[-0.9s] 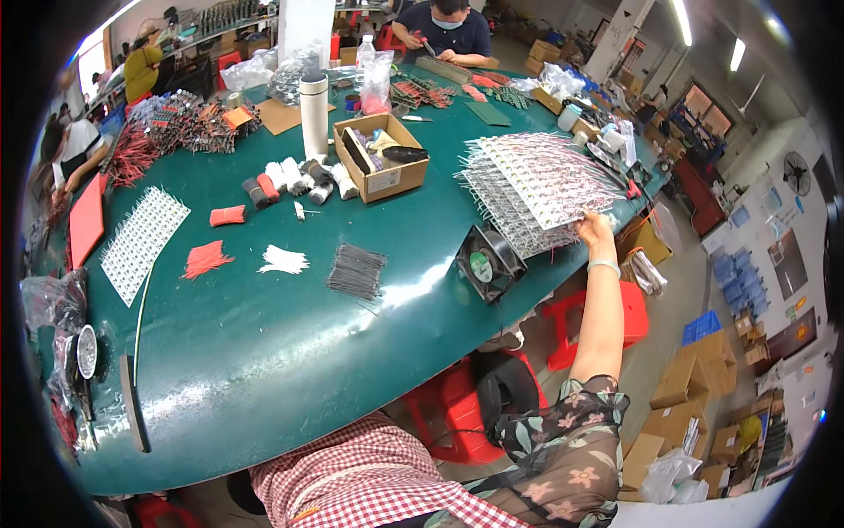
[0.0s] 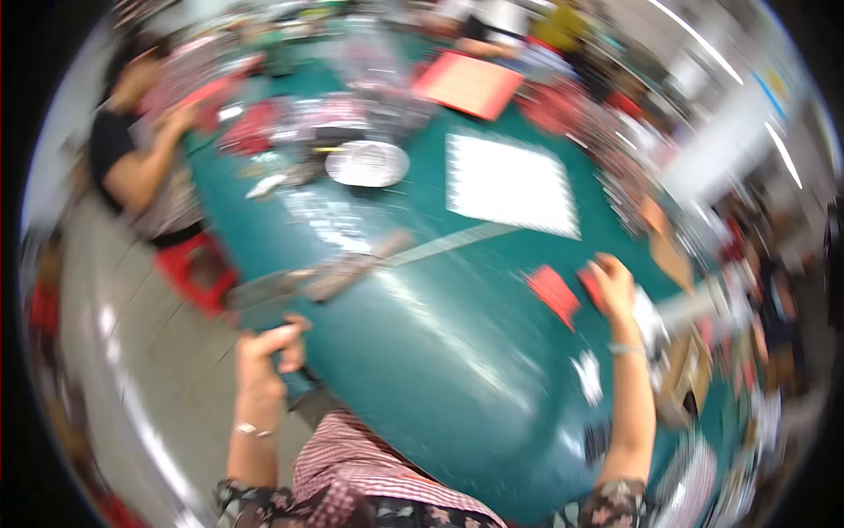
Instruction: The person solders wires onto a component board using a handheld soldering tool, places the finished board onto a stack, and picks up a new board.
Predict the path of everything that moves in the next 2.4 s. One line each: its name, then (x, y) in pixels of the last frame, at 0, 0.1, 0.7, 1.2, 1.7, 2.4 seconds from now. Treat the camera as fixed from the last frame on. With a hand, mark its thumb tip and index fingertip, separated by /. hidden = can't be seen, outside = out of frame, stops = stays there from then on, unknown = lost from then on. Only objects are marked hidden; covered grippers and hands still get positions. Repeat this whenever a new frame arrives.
white circuit board panel with white wires along one edge: (510, 185) (510, 185) (510, 185) (525, 166) (541, 146) (444, 391)
teal soldering gun: (270, 306) (275, 315) (276, 317) (261, 319) (261, 333) (235, 317)
left hand: (286, 333)/(290, 323) (295, 336)/(296, 328) (304, 333)/(302, 329) (291, 333)/(288, 327) (289, 345)/(286, 338) (254, 334)/(257, 322)
right hand: (588, 264)/(595, 255) (571, 243)/(583, 235) (469, 168)/(476, 158) (423, 142)/(425, 130) (523, 160)/(524, 146) (542, 410)/(542, 393)

